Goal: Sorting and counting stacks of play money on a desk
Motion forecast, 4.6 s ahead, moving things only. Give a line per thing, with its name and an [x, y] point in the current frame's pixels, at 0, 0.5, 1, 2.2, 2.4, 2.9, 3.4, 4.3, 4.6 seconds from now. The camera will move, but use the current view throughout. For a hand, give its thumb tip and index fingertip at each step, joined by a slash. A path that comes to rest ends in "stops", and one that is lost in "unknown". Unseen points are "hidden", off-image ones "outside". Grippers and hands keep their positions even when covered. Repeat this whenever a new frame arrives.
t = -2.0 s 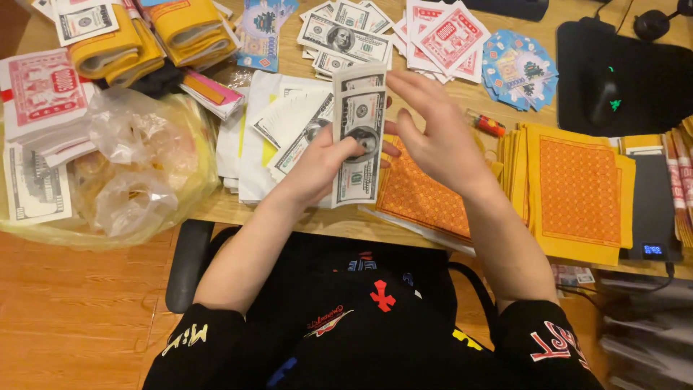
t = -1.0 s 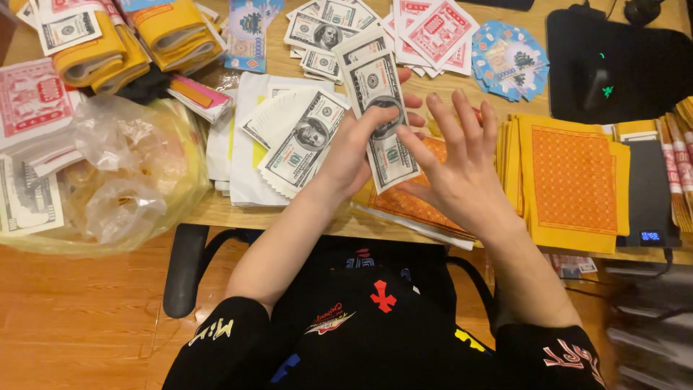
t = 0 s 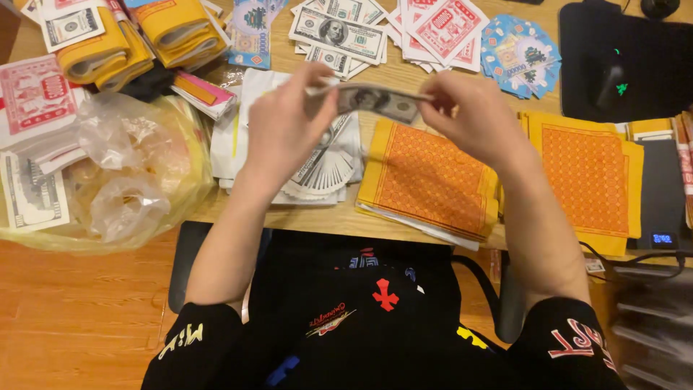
bunch of play $100 bills: [377, 101] [334, 18] [334, 18] [334, 18] [334, 18] [334, 18] [334, 18] hidden hidden
bunch of play $100 bills: [323, 141] [323, 141] [323, 141] [310, 121] [308, 115] [297, 122] [328, 122] [350, 13] [325, 24]
left hand: [334, 93]/[333, 77] [328, 157]/[319, 161] [325, 158]/[316, 163] [320, 156]/[312, 119] [320, 154]/[308, 112] [301, 127]/[246, 77] [349, 158]/[363, 114] [331, 163]/[325, 159] [317, 168]/[318, 163]
right hand: [424, 106]/[419, 106] [374, 39]/[379, 46] [331, 96]/[308, 73] [309, 90]/[289, 82] [300, 93]/[299, 91] [333, 108]/[312, 75] [389, 112]/[360, 73] [393, 1]/outside outside

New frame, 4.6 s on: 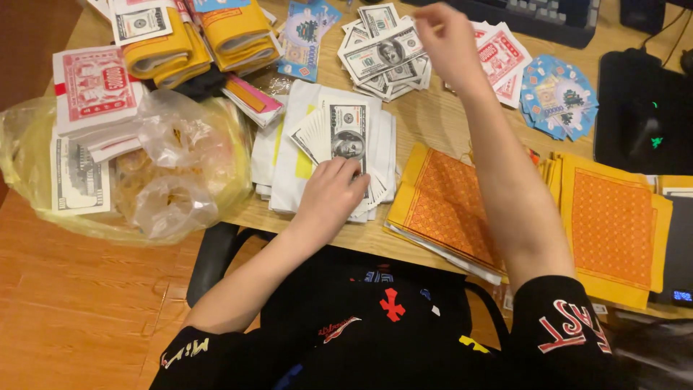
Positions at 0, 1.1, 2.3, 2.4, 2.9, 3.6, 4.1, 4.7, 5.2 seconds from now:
bunch of play $100 bills: [348, 139] [350, 145] [352, 147] [360, 161] [357, 159] [362, 163] stops
left hand: [355, 187]/[358, 183] [357, 176]/[357, 148] [358, 178]/[338, 136] [359, 179]/[341, 137] [359, 186]/[350, 142] [361, 186]/[341, 140] [352, 184]/[352, 147] stops
right hand: [419, 19]/[411, 18] [353, 111]/[348, 108] [359, 139]/[361, 134] [356, 154]/[359, 152] [337, 128]/[333, 112] [355, 127]/[352, 147] [339, 125]/[338, 110] [353, 111]/[351, 121] [341, 130]/[343, 128]

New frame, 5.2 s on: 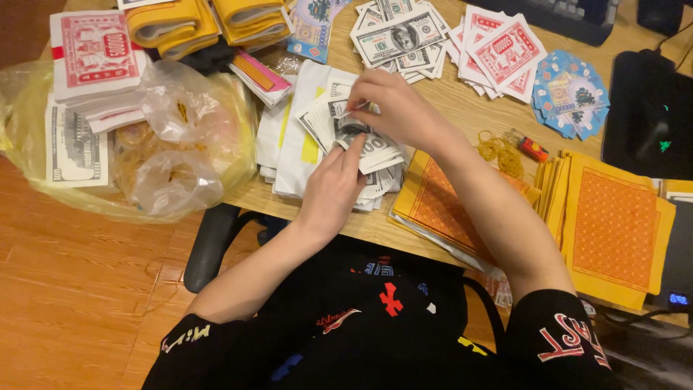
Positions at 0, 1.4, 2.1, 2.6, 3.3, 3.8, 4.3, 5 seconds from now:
bunch of play $100 bills: [374, 148] [411, 157] [404, 34] stops
fanned stack of play $100 bills: [322, 121] [322, 121] [322, 121] [322, 121] [344, 136] [454, 149] [550, 196] [566, 225]
left hand: [356, 178]/[361, 136] [416, 177]/[437, 157] [373, 178]/[367, 182] [367, 178]/[361, 184] [370, 178]/[368, 179] [391, 132]/[360, 101] [458, 143]/[463, 122] [493, 162]/[504, 154]
right hand: [352, 114]/[354, 112] [442, 131]/[438, 113] [458, 35]/[469, 37] [333, 109]/[312, 80] [375, 129]/[363, 96] [428, 143]/[433, 119] [489, 174]/[499, 160] [492, 190]/[504, 168]

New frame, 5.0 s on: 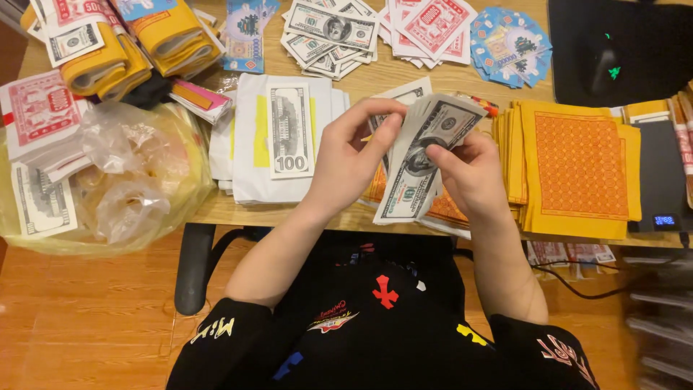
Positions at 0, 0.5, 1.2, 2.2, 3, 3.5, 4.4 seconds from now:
fanned stack of play $100 bills: [418, 149] [418, 150] [419, 156] [410, 159] [405, 152] [389, 167] [408, 139]
small bunch of play $100 bills: hidden hidden hidden hidden [439, 148] [421, 177] [297, 143]
left hand: [396, 118]/[405, 109] [409, 137]/[413, 125] [405, 138]/[405, 121] [399, 133]/[408, 125] [410, 174]/[416, 139] [401, 186]/[413, 173] [380, 131]/[382, 126]
right hand: [424, 149]/[430, 126] [416, 153]/[420, 128] [422, 155]/[429, 133] [416, 160]/[422, 141] [420, 163]/[426, 143] [408, 175]/[395, 144] [417, 112]/[422, 105]

